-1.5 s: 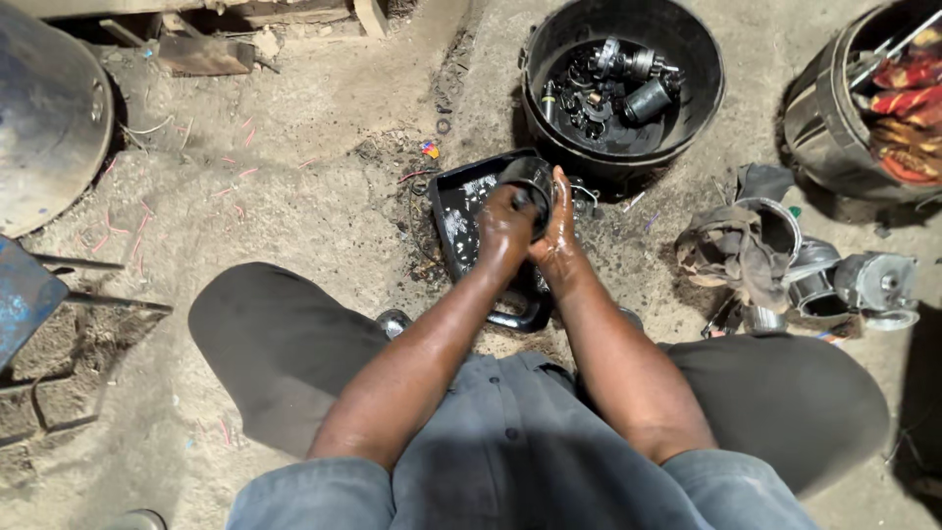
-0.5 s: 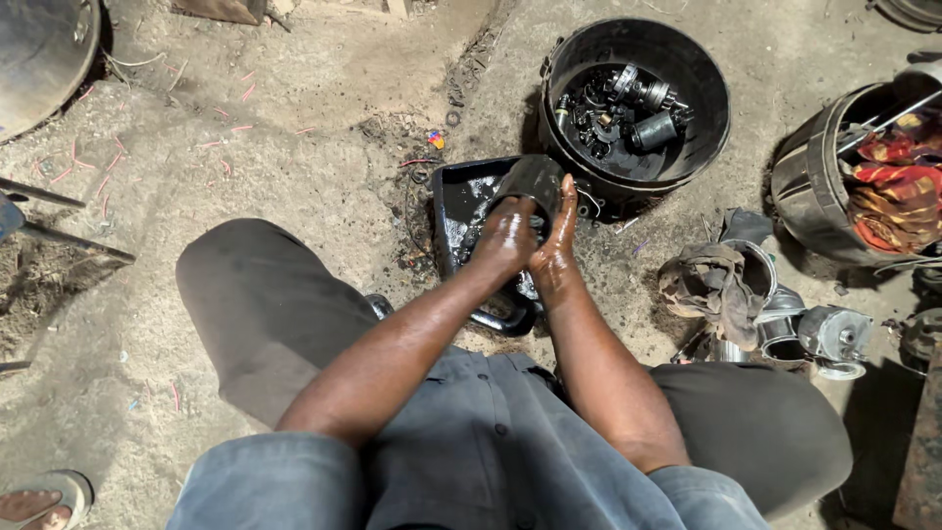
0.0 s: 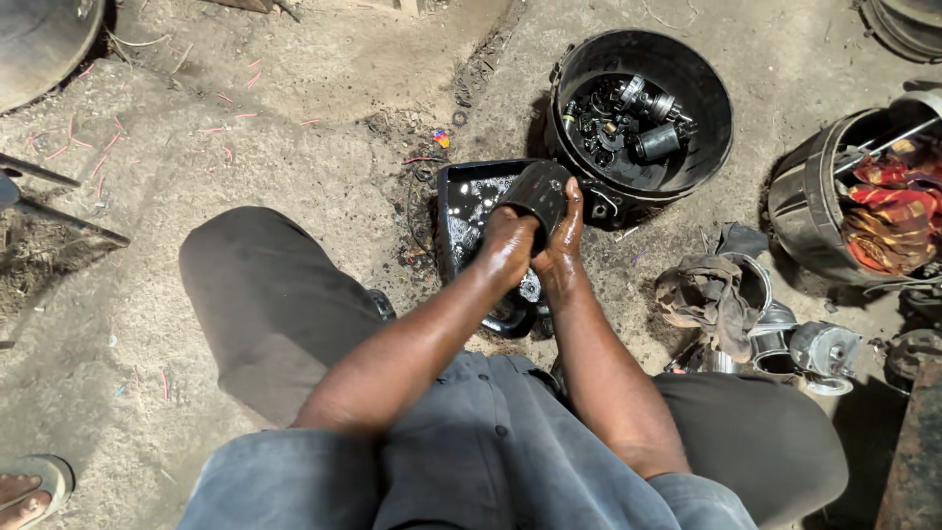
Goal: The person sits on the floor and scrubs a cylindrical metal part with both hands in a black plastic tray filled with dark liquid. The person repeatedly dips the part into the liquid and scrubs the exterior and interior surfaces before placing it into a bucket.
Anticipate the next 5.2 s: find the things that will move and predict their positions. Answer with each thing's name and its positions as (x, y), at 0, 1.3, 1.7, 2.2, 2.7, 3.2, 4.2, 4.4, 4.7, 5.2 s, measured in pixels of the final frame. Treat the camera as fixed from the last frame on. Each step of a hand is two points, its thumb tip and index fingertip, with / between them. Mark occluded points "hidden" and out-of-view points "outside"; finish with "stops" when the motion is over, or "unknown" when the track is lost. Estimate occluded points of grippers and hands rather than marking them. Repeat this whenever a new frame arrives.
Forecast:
black cylindrical metal housing: (536, 197) (522, 217) (512, 231) (514, 227) (526, 214) (543, 195) (528, 166) stops
small dark gray rag: hidden (473, 171) (484, 180) (499, 193) (516, 208) (530, 213) hidden hidden hidden hidden
left hand: (532, 225)/(535, 214) (464, 162)/(476, 160) (482, 242)/(474, 239) (488, 201)/(485, 199) (513, 226)/(517, 217) (525, 177)/(533, 182) (528, 199)/(534, 186) (537, 185)/(539, 171) (531, 210)/(535, 196) (516, 154)/(524, 147)
right hand: (576, 179)/(541, 176) (569, 188)/(535, 186) (553, 199)/(522, 203) (560, 204)/(527, 201) (564, 191)/(532, 191) (587, 184)/(546, 174) (571, 157)/(522, 152) (575, 157)/(513, 154) (577, 160)/(520, 153) (572, 162)/(525, 147)

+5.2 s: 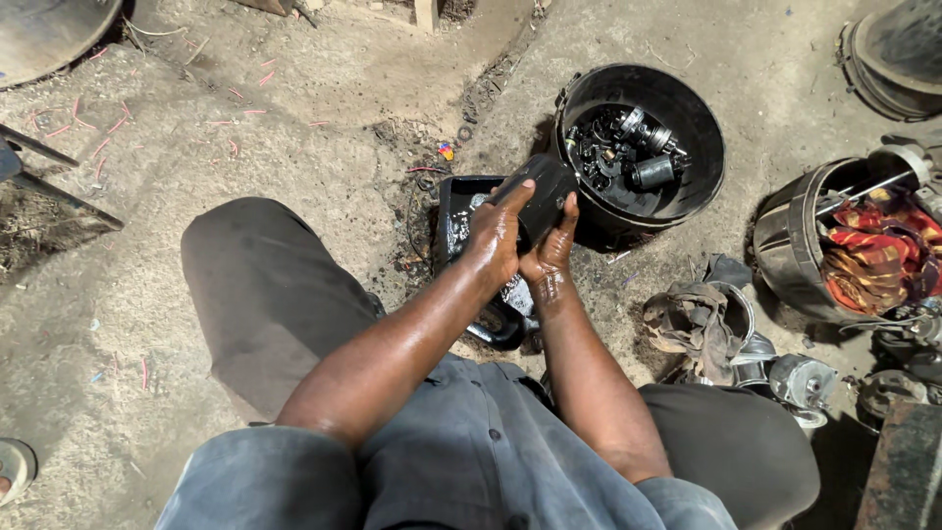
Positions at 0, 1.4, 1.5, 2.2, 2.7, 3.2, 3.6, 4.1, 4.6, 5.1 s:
black cylindrical metal housing: (536, 196) (537, 203) (540, 206) (536, 202) (536, 195) (547, 206) (541, 221) (548, 229) (532, 231) (534, 232)
small dark gray rag: hidden hidden hidden hidden hidden hidden (499, 162) (487, 210) hidden hidden
left hand: (527, 186)/(533, 181) (536, 246)/(538, 232) (520, 257)/(527, 242) (533, 242)/(534, 233) (533, 243)/(535, 232) (516, 247)/(519, 246) (497, 171)/(508, 160) (489, 215)/(488, 201) (467, 260)/(475, 245) (463, 260)/(467, 252)
right hand: (576, 200)/(532, 182) (581, 199)/(546, 189) (581, 199)/(546, 187) (578, 200)/(544, 188) (581, 202)/(553, 183) (584, 200)/(550, 185) (586, 207)/(544, 192) (584, 216)/(525, 199) (574, 213)/(518, 199) (576, 216)/(526, 209)

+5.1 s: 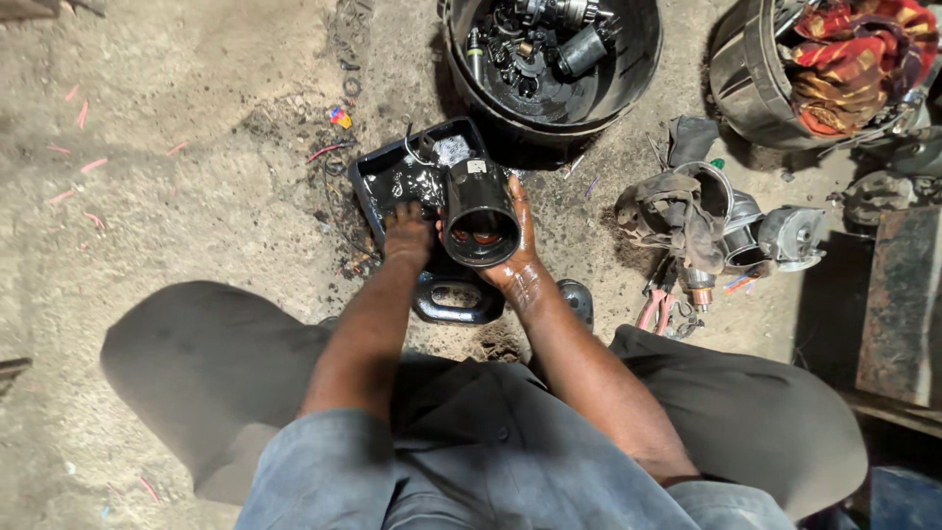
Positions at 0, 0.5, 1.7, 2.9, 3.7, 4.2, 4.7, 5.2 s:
black cylindrical metal housing: (480, 212) (482, 213) (466, 199) (485, 194) (392, 201) (424, 211) (458, 224) (470, 220)
left hand: (422, 237)/(422, 224) (435, 198)/(424, 197) (483, 236)/(482, 214) (462, 229)/(475, 190) (350, 184)/(385, 159) (354, 159)/(385, 150) (438, 96)/(440, 114) (413, 200)/(398, 190)
right hand: (521, 176)/(460, 187) (528, 179)/(483, 178) (504, 180)/(482, 163) (571, 159)/(488, 147) (462, 196)/(448, 162) (457, 172)/(446, 174) (487, 181)/(444, 177) (514, 180)/(458, 187)

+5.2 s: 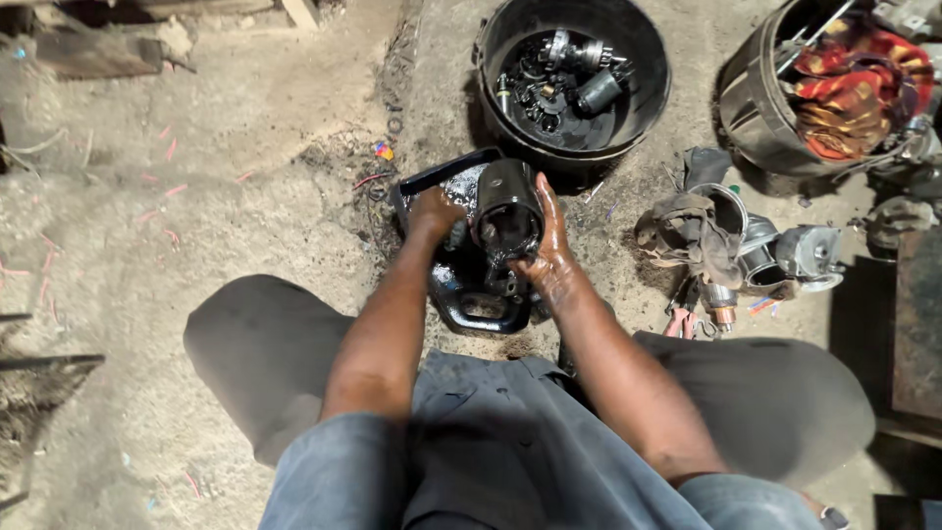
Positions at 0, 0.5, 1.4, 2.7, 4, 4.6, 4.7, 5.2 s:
black cylindrical metal housing: (508, 209) (499, 218) (493, 219) (496, 204) (512, 193) (516, 190) (516, 194) (510, 200)
small dark gray rag: (455, 233) (460, 226) (474, 209) (446, 194) (433, 180) (446, 195) (428, 188) (443, 200)
left hand: (459, 210)/(446, 203) (453, 258)/(452, 238) (479, 208)/(476, 199) (431, 162)/(430, 148) (423, 173)/(419, 165) (450, 191)/(442, 185) (437, 181)/(427, 176) (450, 232)/(440, 222)
right hand: (544, 171)/(497, 182) (532, 186)/(496, 191) (520, 179)/(488, 189) (536, 177)/(494, 180) (548, 167)/(516, 171) (550, 166)/(519, 167) (553, 168)/(517, 167) (550, 173)/(513, 174)

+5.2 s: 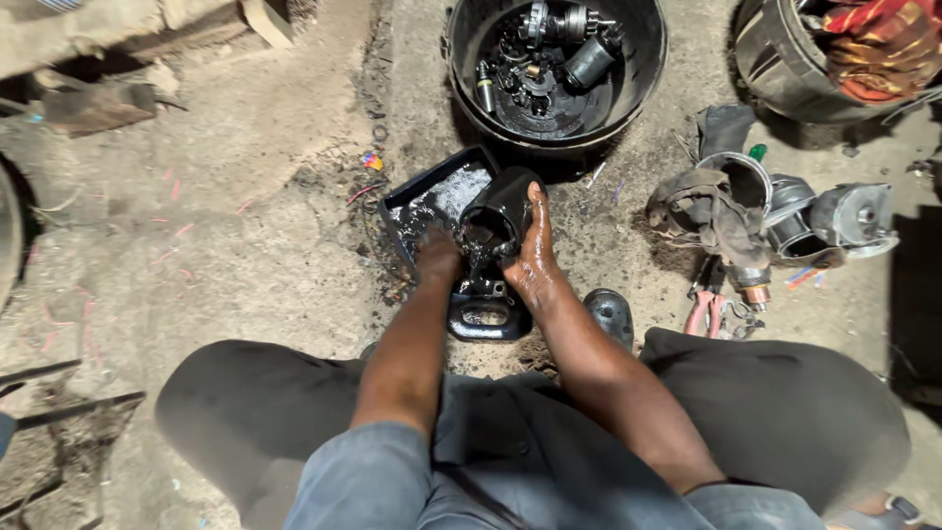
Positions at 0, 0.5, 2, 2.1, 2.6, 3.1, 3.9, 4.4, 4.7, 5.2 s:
black cylindrical metal housing: (497, 215) (497, 205) (501, 192) (504, 194) (501, 193) (514, 196) (510, 196) (513, 190) (510, 181) (504, 187)
small dark gray rag: (428, 222) (446, 228) (453, 228) (456, 229) (421, 217) (478, 237) (471, 258) (468, 269) (491, 233) (495, 234)
left hand: (452, 240)/(441, 230) (442, 222)/(440, 223) (475, 223)/(453, 220) (474, 225)/(451, 221) (440, 218)/(432, 207) (464, 241)/(474, 222) (470, 264)/(468, 239) (464, 249)/(458, 243) (489, 253)/(477, 228) (489, 254)/(487, 246)
right hand: (537, 182)/(499, 185) (537, 179)/(498, 178) (541, 170)/(500, 162) (540, 168)/(500, 160) (542, 166)/(496, 163) (553, 171)/(510, 167) (554, 169)/(489, 172) (560, 169)/(517, 158) (558, 166)/(515, 153) (548, 167)/(509, 156)

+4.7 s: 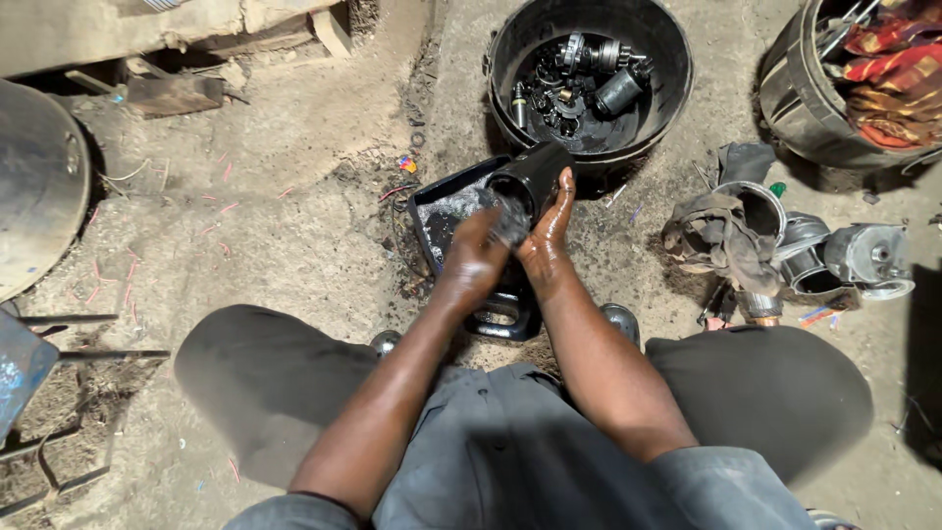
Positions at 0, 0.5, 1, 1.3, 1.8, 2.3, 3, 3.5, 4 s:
black cylindrical metal housing: (528, 181) (522, 185) (529, 188) (525, 189) (529, 188) (518, 171) (518, 181) (510, 187) (493, 179)
small dark gray rag: (506, 221) (509, 229) (457, 214) (501, 226) (503, 222) (529, 226) (476, 217) (464, 200) (470, 159)
left hand: (502, 238)/(494, 215) (501, 246)/(500, 241) (450, 249)/(448, 225) (501, 248)/(493, 214) (499, 246)/(505, 224) (529, 210)/(516, 204) (461, 223)/(467, 202) (473, 207)/(465, 179) (463, 195)/(485, 166)
right hand: (573, 170)/(535, 157) (564, 169)/(530, 160) (571, 170)/(529, 161) (568, 169)/(529, 157) (573, 172)/(535, 159) (563, 172)/(526, 165) (553, 162)/(518, 160) (548, 168)/(499, 169) (523, 159)/(480, 165)

